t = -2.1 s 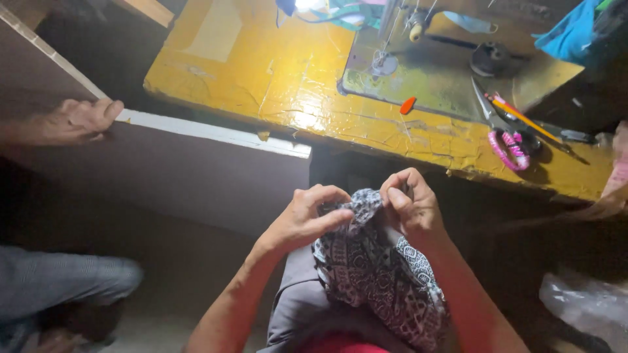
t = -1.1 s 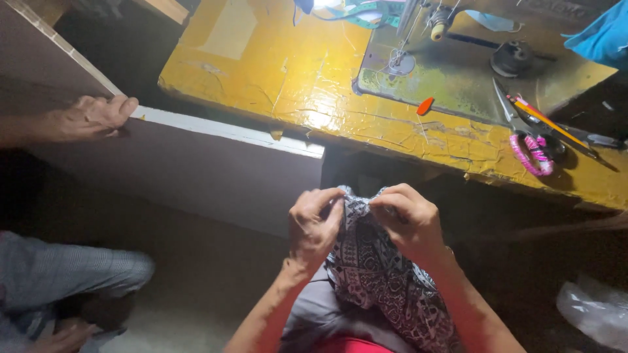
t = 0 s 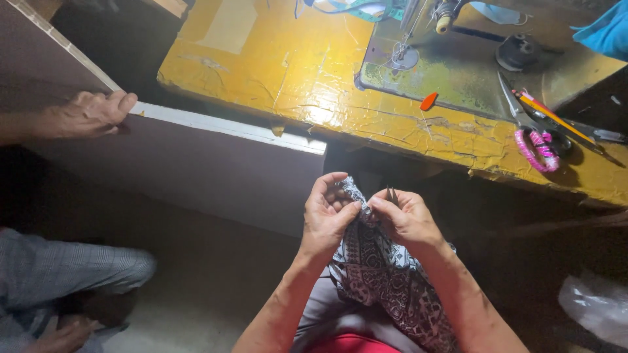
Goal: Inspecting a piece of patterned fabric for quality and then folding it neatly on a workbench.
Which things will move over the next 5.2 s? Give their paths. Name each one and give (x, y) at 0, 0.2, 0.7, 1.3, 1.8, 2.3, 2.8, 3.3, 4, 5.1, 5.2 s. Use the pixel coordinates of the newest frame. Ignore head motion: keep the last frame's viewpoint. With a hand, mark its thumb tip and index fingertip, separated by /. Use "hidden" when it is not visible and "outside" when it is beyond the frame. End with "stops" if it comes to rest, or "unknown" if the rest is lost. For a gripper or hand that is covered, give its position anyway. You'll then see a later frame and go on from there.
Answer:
black and white patterned fabric: (383, 270) (385, 270) (384, 270) (383, 271) (382, 272) (382, 272) (382, 272) (388, 272) (406, 282) (400, 279) (395, 278)
small black thread snips: (392, 197) (391, 206) (394, 198) (388, 211) (387, 211) (388, 212) (400, 188) (406, 190) (467, 174) hidden hidden
left hand: (360, 205)/(347, 173) (359, 206)/(346, 174) (358, 208)/(345, 176) (355, 209)/(339, 175) (355, 211)/(337, 174) (356, 213)/(340, 175) (354, 216)/(345, 175) (372, 212)/(387, 201) (403, 226)/(398, 205) (375, 211)/(376, 211) (373, 207)/(375, 214)
right hand: (370, 201)/(369, 207) (364, 210)/(366, 210) (371, 200)/(369, 204) (364, 213)/(364, 212) (366, 215)/(365, 215) (366, 216)/(365, 218) (385, 186)/(379, 187) (391, 185)/(382, 189) (440, 173)/(430, 171) (379, 200)/(399, 220) (377, 200)/(395, 221)

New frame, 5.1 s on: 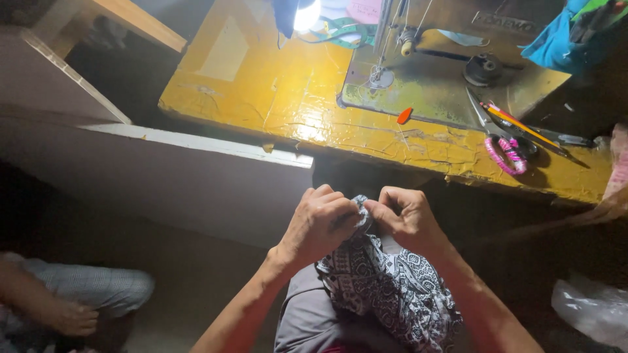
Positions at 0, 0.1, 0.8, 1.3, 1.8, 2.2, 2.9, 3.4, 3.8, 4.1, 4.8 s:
black and white patterned fabric: (383, 279) (378, 279) (377, 279) (378, 282) (378, 280) (375, 275) stops
small black thread snips: hidden hidden (400, 201) (399, 202) (396, 200) (393, 198) (394, 202) (388, 211) (383, 212) (444, 198) (381, 199)
left hand: (357, 217)/(358, 216) (355, 212)/(357, 219) (364, 218)/(362, 220) (358, 221)/(361, 221) (356, 218)/(361, 211) (344, 207)/(347, 214) (345, 200)/(348, 210) (339, 201)/(343, 212) (340, 201)/(345, 210) (339, 206)/(343, 215) (334, 203)/(340, 215)
right hand: (360, 205)/(380, 224) (359, 206)/(377, 226) (368, 204)/(392, 219) (361, 211)/(396, 221) (352, 232)/(347, 196) (370, 205)/(371, 209) (363, 200)/(364, 187) (362, 203)/(361, 209) (356, 203)/(354, 207) (411, 187)/(421, 209) (363, 203)/(363, 213)

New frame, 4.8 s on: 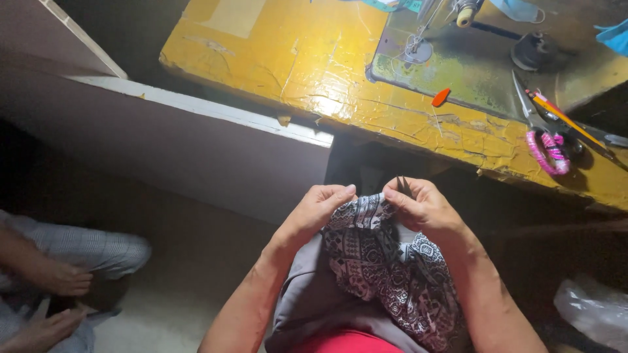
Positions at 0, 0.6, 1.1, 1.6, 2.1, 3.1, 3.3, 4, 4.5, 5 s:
black and white patterned fabric: (388, 268) (385, 267) (384, 265) (384, 267) (384, 268) (386, 271) (385, 270) (395, 270) (402, 279) (398, 270)
small black thread snips: (404, 188) (394, 215) (398, 213) (390, 213) (406, 206) (408, 193) (412, 187) hidden hidden (422, 186)
left hand: (354, 189)/(358, 203) (356, 196)/(359, 203) (352, 193)/(356, 199) (350, 191)/(354, 197) (356, 189)/(357, 196) (363, 191)/(365, 200) (370, 212)/(370, 206) (362, 200)/(361, 201) (372, 214)/(375, 212) (355, 193)/(357, 200)
right hand: (385, 192)/(383, 201) (362, 210)/(360, 197) (374, 202)/(375, 205) (368, 205)/(367, 204) (380, 195)/(378, 196) (394, 184)/(388, 189) (398, 177)/(393, 182) (385, 207)/(402, 219) (402, 192)/(387, 191) (389, 197)/(385, 200)

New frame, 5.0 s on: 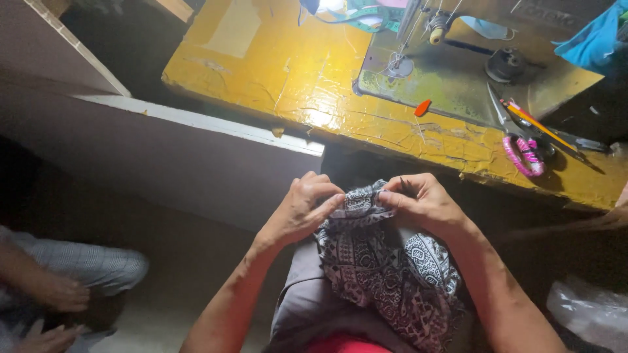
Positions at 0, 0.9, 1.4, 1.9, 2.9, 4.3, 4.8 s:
small black thread snips: (407, 187) hidden hidden (398, 209) (403, 196) (407, 210) (388, 201)
left hand: (344, 195)/(347, 202) (352, 187)/(338, 184) (346, 192)/(338, 184) (361, 208)/(347, 183) (359, 216)/(346, 184) (350, 211)/(349, 207) (345, 204)/(342, 210)
right hand: (377, 199)/(374, 203) (364, 209)/(366, 197) (369, 213)/(362, 213) (367, 211)/(370, 195) (376, 202)/(376, 194) (383, 199)/(378, 208) (368, 210)/(370, 216)

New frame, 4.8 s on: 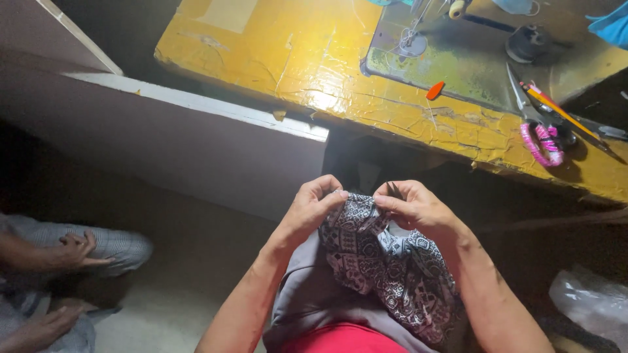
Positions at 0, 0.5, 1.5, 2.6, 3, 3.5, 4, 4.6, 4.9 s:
small black thread snips: (394, 191) (387, 192) (404, 196) (389, 205) (384, 208) (405, 196) (412, 199) (421, 203) (425, 205)
left hand: (350, 194)/(346, 199) (357, 200)/(358, 208) (350, 191)/(354, 195) (360, 186)/(358, 195) (361, 186)/(361, 194) (375, 190)/(373, 198) (367, 190)/(369, 197) (360, 200)/(358, 197) (359, 204)/(357, 203)
right hand: (374, 200)/(375, 206) (367, 194)/(370, 211) (380, 183)/(377, 193) (362, 199)/(356, 200) (362, 201)/(363, 208) (384, 187)/(386, 195) (379, 187)/(375, 191) (396, 189)/(402, 193) (388, 201)/(404, 220)

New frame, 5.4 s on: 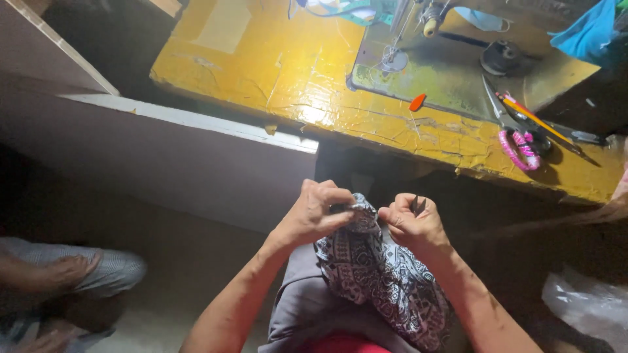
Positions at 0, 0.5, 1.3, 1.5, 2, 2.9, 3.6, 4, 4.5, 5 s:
black and white patterned fabric: (380, 270) (382, 269) (385, 272) (387, 273) (391, 267) (389, 270) (390, 273) (375, 297) (385, 308) (361, 306)
small black thread snips: (416, 205) (440, 203) (434, 204) (423, 206) (438, 214) (437, 211) hidden hidden (625, 73) hidden
left hand: (357, 215)/(353, 211) (359, 224)/(350, 214) (364, 216)/(357, 223) (365, 215)/(359, 217) (342, 206)/(331, 217) (345, 227)/(350, 231) (352, 207)/(357, 206) (373, 161)/(380, 152) (383, 152)/(384, 136) (324, 146)/(335, 138)
right hand: (377, 209)/(411, 223) (397, 197)/(428, 218) (414, 194)/(417, 214) (401, 197)/(406, 220) (406, 210)/(421, 230) (403, 209)/(420, 227) (351, 222)/(333, 198) (397, 173)/(400, 165) (512, 97)/(510, 97) outside

